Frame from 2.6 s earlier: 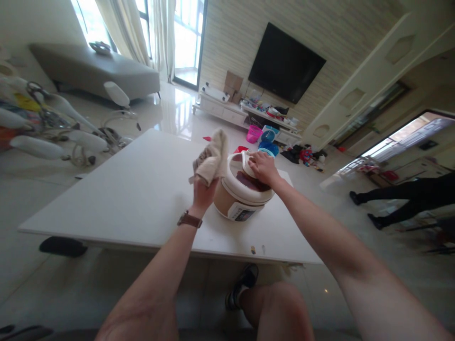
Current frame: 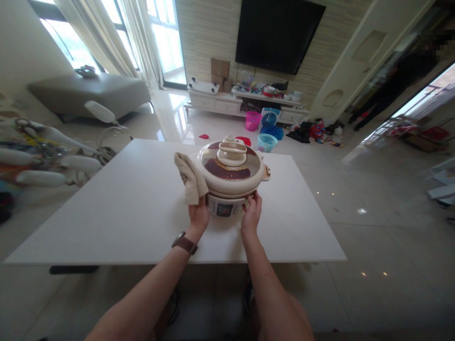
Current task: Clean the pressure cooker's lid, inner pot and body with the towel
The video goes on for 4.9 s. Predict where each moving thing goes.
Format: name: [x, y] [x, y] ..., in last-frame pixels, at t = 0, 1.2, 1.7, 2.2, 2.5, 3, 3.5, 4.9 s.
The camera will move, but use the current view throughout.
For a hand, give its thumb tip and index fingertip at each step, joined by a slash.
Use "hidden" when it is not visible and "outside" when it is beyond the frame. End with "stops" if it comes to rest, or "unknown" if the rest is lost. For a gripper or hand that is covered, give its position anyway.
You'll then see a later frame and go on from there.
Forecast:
beige patterned towel: [191, 178] [193, 196] [186, 185] [192, 193] [191, 192] [185, 183] [188, 188] [185, 181]
left hand: [202, 191]/[195, 180] [206, 199]/[199, 194] [198, 189]/[194, 184] [205, 198]/[201, 192] [204, 196]/[200, 191] [196, 185]/[192, 182] [201, 192]/[198, 186] [196, 184]/[193, 180]

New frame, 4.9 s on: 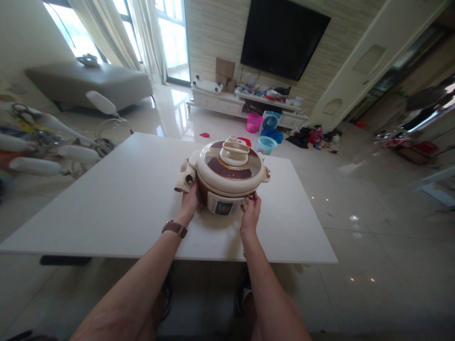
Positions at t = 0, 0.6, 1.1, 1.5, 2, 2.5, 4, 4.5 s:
beige patterned towel: [186, 178] [181, 171] [184, 176] [186, 180] [190, 185] [193, 189] [188, 183] [187, 182]

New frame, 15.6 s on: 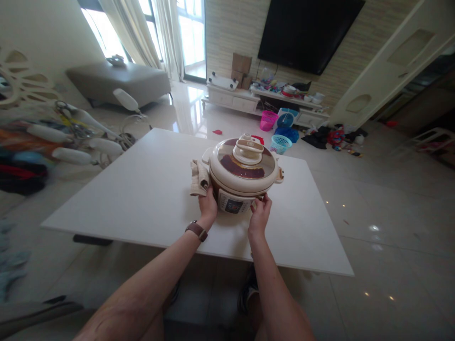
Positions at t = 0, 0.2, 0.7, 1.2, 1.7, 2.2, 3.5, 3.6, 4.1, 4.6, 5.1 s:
beige patterned towel: [199, 178] [199, 178] [199, 177] [200, 178] [198, 175] [205, 178] [206, 177] [206, 177] [203, 175] [237, 177] [210, 158]
left hand: [210, 184]/[205, 177] [210, 184]/[205, 177] [210, 184]/[206, 177] [211, 184]/[206, 178] [208, 181]/[203, 175] [217, 189]/[214, 183] [217, 188]/[214, 182] [217, 188]/[214, 182] [211, 185]/[207, 178] [250, 198]/[253, 182] [214, 171]/[211, 161]

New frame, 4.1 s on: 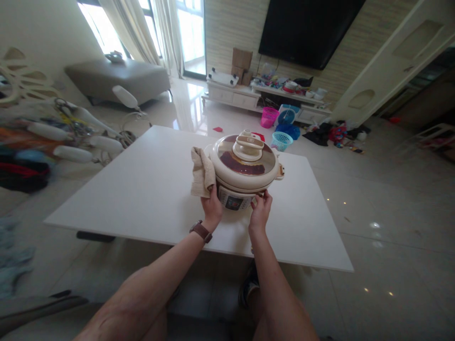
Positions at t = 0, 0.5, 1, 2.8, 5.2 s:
beige patterned towel: [203, 172] [237, 173] [210, 155] [201, 179] [214, 203]
left hand: [211, 182]/[207, 175] [249, 195]/[252, 178] [214, 168]/[211, 158] [212, 186]/[208, 180] [220, 206]/[220, 200]

